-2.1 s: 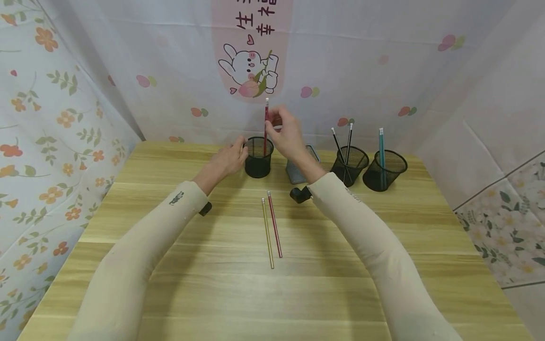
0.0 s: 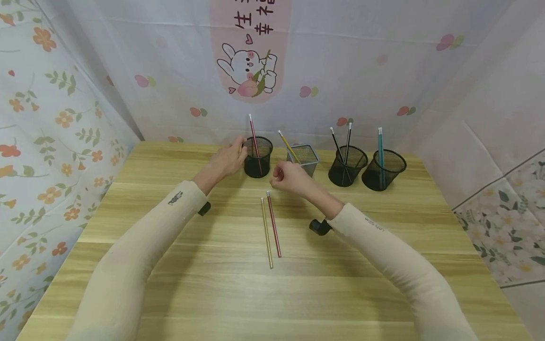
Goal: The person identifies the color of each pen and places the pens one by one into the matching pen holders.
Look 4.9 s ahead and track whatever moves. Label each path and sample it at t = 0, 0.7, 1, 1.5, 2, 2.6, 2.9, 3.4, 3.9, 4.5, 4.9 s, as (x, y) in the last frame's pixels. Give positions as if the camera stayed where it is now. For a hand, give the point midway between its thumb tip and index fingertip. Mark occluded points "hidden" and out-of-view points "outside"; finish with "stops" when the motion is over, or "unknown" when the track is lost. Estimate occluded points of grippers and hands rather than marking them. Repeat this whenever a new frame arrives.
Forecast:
red pencil: (274, 224) (275, 224) (278, 223) (278, 223) (279, 223) (280, 222) (282, 218) (285, 212) (285, 198) (285, 188) (283, 178)
right hand: (277, 181) (274, 202) (273, 202) (272, 202) (272, 202) (274, 202) (276, 198) (279, 188) (282, 174) (284, 163) (284, 154)

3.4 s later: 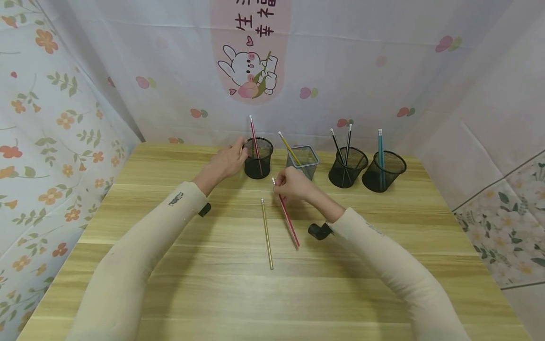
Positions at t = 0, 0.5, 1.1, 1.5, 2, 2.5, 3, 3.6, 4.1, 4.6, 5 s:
red pencil: (285, 213) (285, 199) (285, 188) (283, 179) (279, 161) (276, 138) (271, 124) (267, 138) (251, 145) stops
right hand: (279, 189) (282, 175) (284, 164) (284, 155) (284, 139) (283, 117) (280, 103) (269, 120) (270, 131) (277, 142) (280, 148)

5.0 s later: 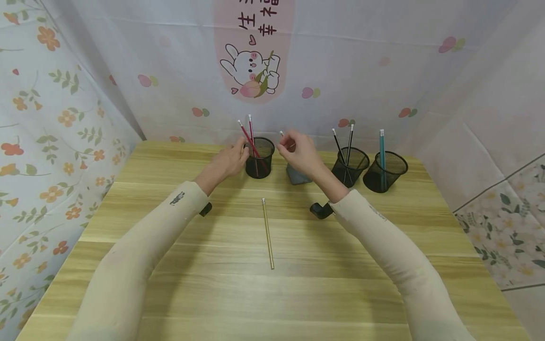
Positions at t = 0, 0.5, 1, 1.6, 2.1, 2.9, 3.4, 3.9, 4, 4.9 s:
yellow pencil: (267, 234) (267, 234) (267, 234) (267, 234) (268, 233) (273, 232) (275, 232) (278, 227) (280, 227) (289, 214)
right hand: (282, 147) (285, 156) (280, 177) (273, 196) (270, 212) (268, 213) (269, 212) (271, 205) (273, 204) (283, 189)

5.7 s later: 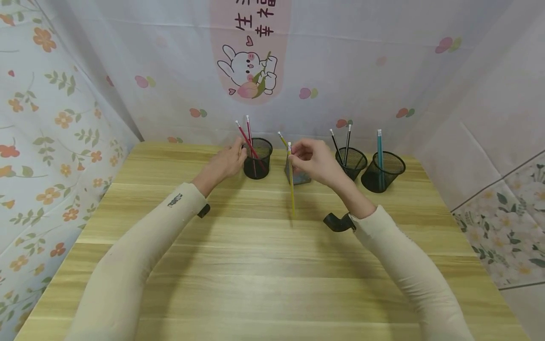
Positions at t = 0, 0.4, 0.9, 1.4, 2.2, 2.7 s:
yellow pencil: (291, 178) (298, 164) (308, 143) (313, 132) (305, 150) (293, 152)
right hand: (292, 157) (303, 144) (318, 123) (324, 113) (308, 132) (309, 143)

